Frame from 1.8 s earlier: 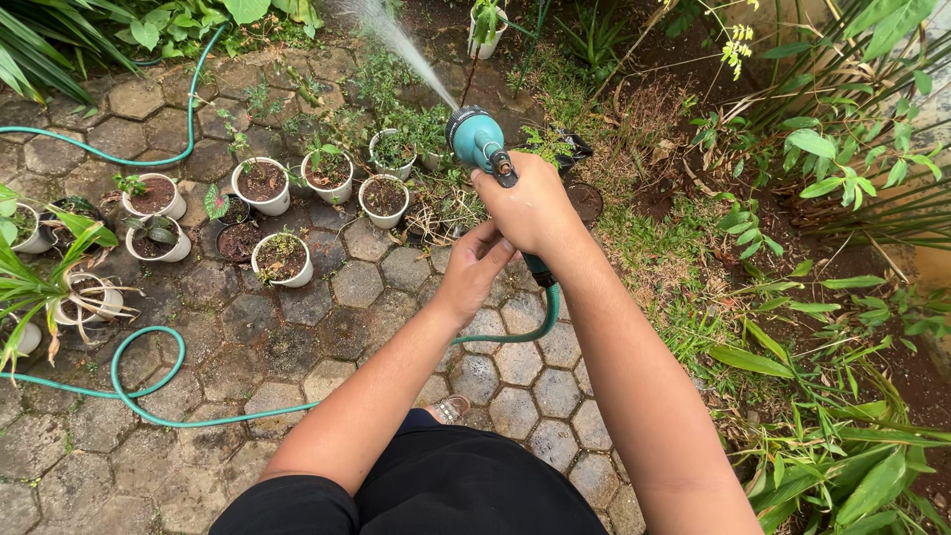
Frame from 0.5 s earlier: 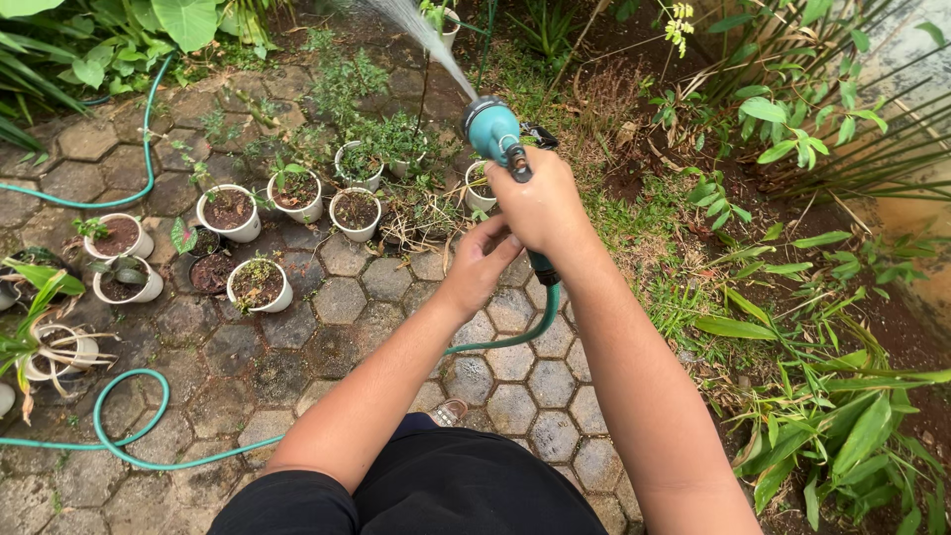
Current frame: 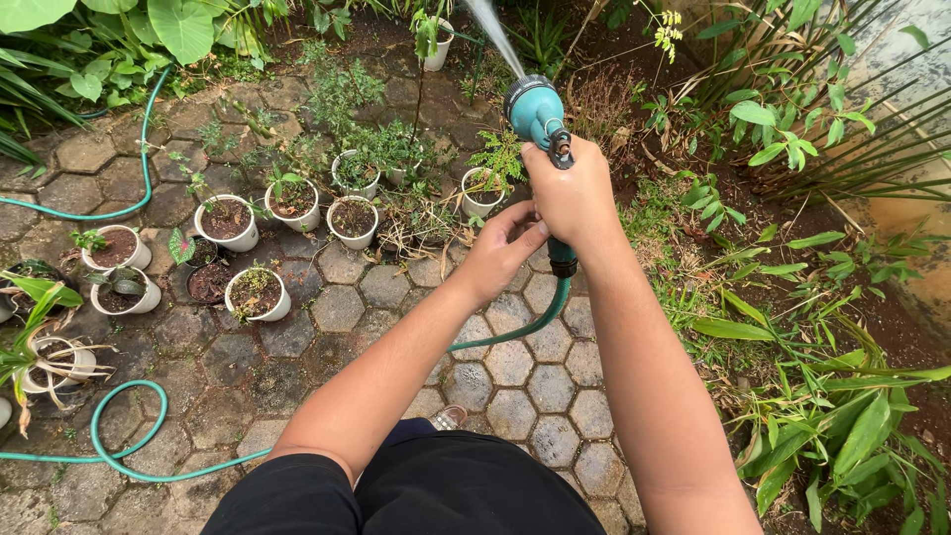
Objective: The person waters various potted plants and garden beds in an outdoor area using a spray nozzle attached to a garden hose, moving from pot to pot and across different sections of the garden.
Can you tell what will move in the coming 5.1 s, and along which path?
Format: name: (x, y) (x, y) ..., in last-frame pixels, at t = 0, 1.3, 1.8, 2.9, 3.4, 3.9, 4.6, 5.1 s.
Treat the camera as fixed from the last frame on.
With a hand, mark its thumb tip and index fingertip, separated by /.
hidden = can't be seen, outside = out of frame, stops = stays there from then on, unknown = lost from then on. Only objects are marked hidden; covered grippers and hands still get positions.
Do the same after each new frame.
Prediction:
teal garden hose spray nozzle: (539, 116) (530, 135) (555, 149) (726, 259) (642, 399) (593, 422) outside outside
left hand: (548, 228)/(557, 216) (540, 240)/(550, 226) (554, 244)/(568, 236) (651, 361)/(663, 332) (598, 484)/(614, 457) (569, 512)/(573, 496) (614, 526)/(627, 511) (609, 511)/(622, 498)
right hand: (529, 147)/(536, 174) (522, 167)/(533, 186) (545, 176)/(554, 198) (694, 283)/(687, 305) (621, 424)/(625, 439) (577, 450)/(584, 462) outside outside

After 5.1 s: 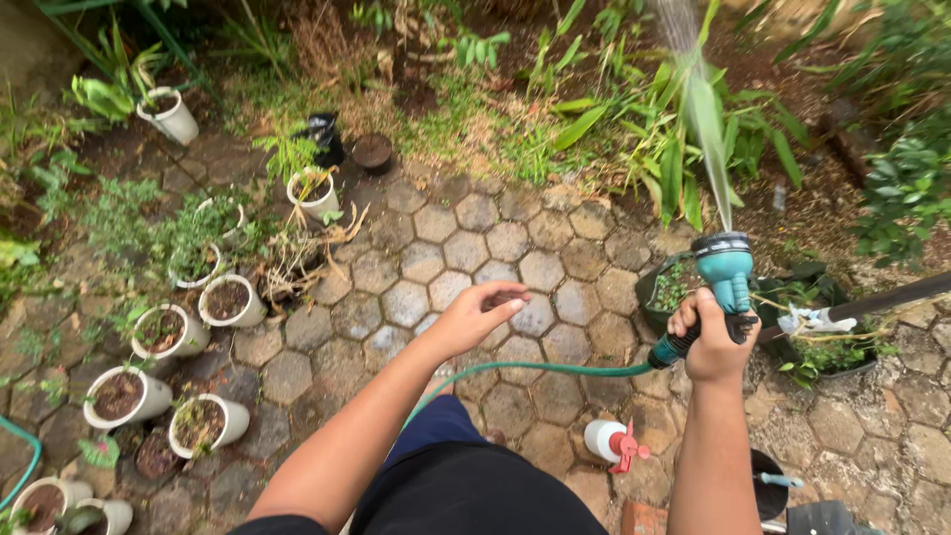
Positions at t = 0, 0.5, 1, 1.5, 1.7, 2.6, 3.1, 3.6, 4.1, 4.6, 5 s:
teal garden hose spray nozzle: (725, 267) (767, 272) (749, 280) (630, 253) (570, 245) (482, 257) (476, 268) (467, 272) (552, 266) (540, 287) (534, 283)
left hand: (517, 305)/(525, 290) (502, 286)/(511, 275) (516, 289)/(524, 276) (509, 292)/(519, 275) (507, 306)/(512, 276) (463, 328)/(462, 282) (451, 321)/(451, 278) (433, 284)/(439, 271) (444, 282)/(450, 270) (457, 287)/(463, 272) (452, 288)/(458, 276)
right hand: (704, 292)/(698, 305) (736, 287)/(723, 299) (721, 297)/(710, 304) (613, 282)/(611, 290) (561, 272)/(567, 279) (482, 285)/(483, 284) (475, 293)/(470, 283) (472, 301)/(470, 293) (544, 292)/(548, 294) (535, 311)/(541, 318) (530, 309)/(537, 315)

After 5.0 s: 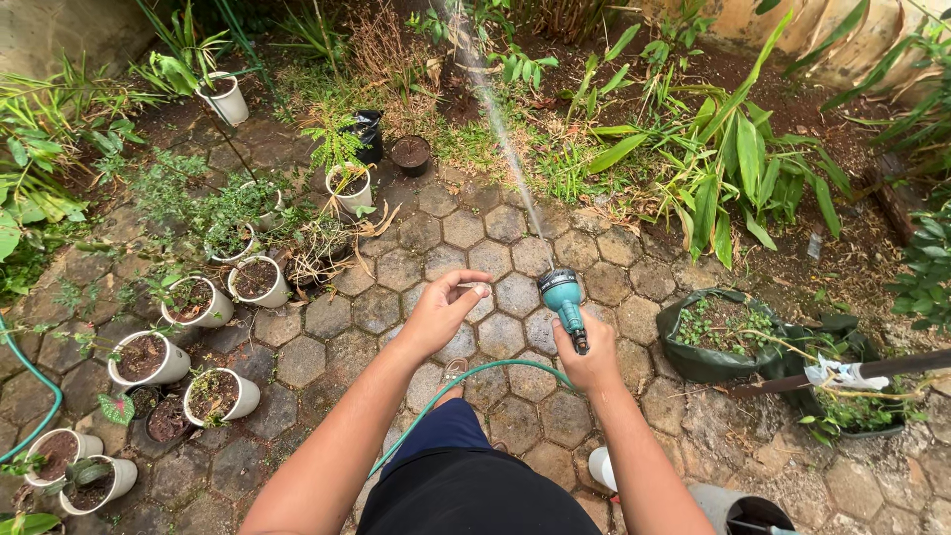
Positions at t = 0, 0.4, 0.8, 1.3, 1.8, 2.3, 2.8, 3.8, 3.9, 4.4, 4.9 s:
teal garden hose spray nozzle: (563, 297) (563, 297) (561, 300) (562, 301) (560, 302) (583, 311) (622, 334) (629, 335) (635, 339) (645, 344) (610, 353)
right hand: (556, 322)/(562, 329) (557, 322)/(564, 332) (554, 327)/(563, 336) (555, 328)/(564, 337) (556, 330)/(561, 336) (575, 336)/(579, 342) (609, 355)/(611, 363) (615, 356)/(618, 371) (619, 357)/(621, 373) (631, 361)/(630, 378) (600, 374)/(603, 385)

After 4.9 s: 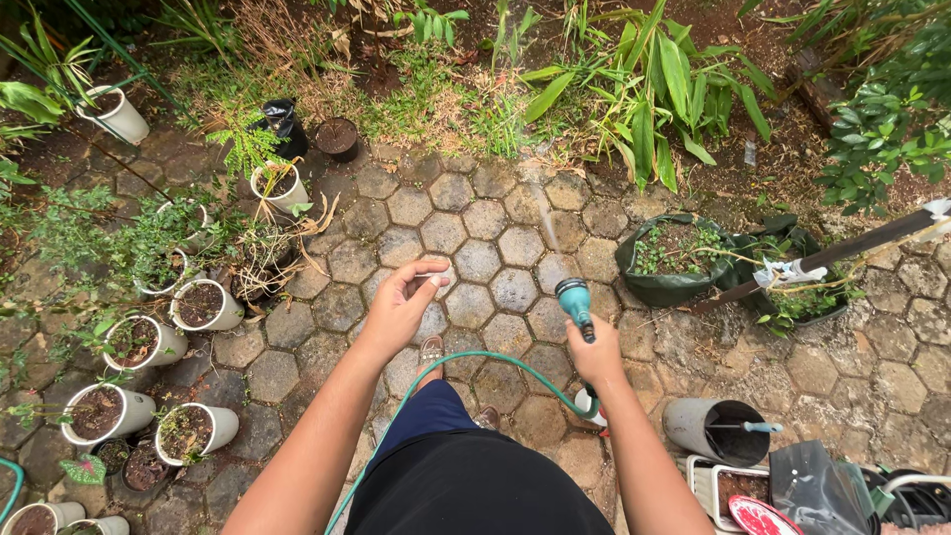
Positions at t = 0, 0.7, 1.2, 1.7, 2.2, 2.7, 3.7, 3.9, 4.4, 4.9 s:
teal garden hose spray nozzle: (575, 302) (584, 316) (550, 338) (513, 388) (497, 349) (490, 335) (477, 310) (477, 305) (522, 246) (605, 235)
left hand: (436, 280)/(445, 268) (437, 277)/(444, 265) (409, 290)/(415, 282) (370, 283)/(377, 275) (368, 220)/(374, 216) (388, 168)/(391, 167) (378, 172)/(381, 170) (378, 170)/(381, 168) (419, 179)/(423, 175) (483, 198)/(489, 197)
right hand: (569, 324)/(574, 333) (579, 336)/(588, 345) (549, 360)/(561, 360) (519, 407)/(526, 404) (502, 364)/(509, 365) (496, 344)/(508, 347) (481, 315)/(488, 320) (481, 312)/(487, 316) (518, 255)/(523, 261) (593, 244)/(595, 257)

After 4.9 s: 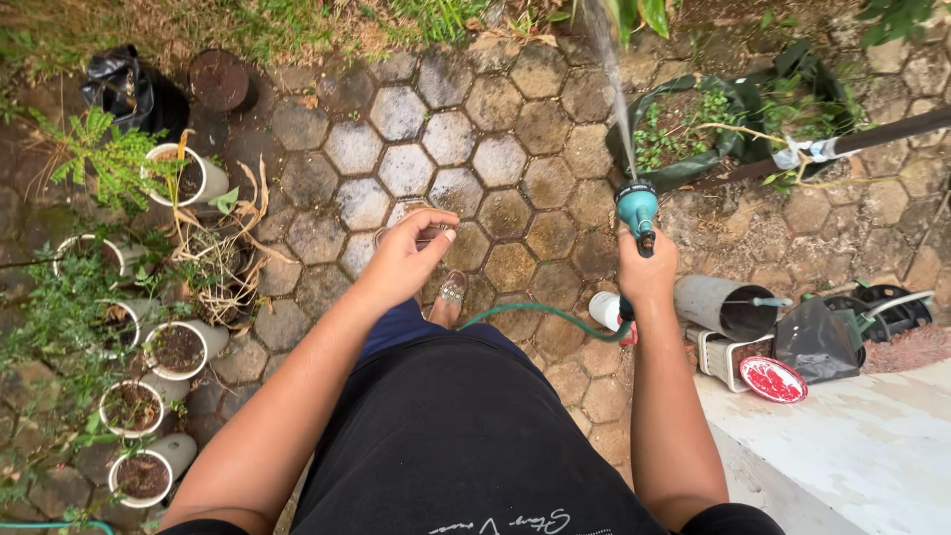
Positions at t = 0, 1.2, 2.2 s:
teal garden hose spray nozzle: (639, 210) (644, 275) (738, 281)
left hand: (449, 236)/(455, 222) (470, 230)/(475, 216) (441, 242)/(448, 226)
right hand: (625, 230)/(629, 246) (629, 293)/(629, 305) (709, 294)/(698, 308)

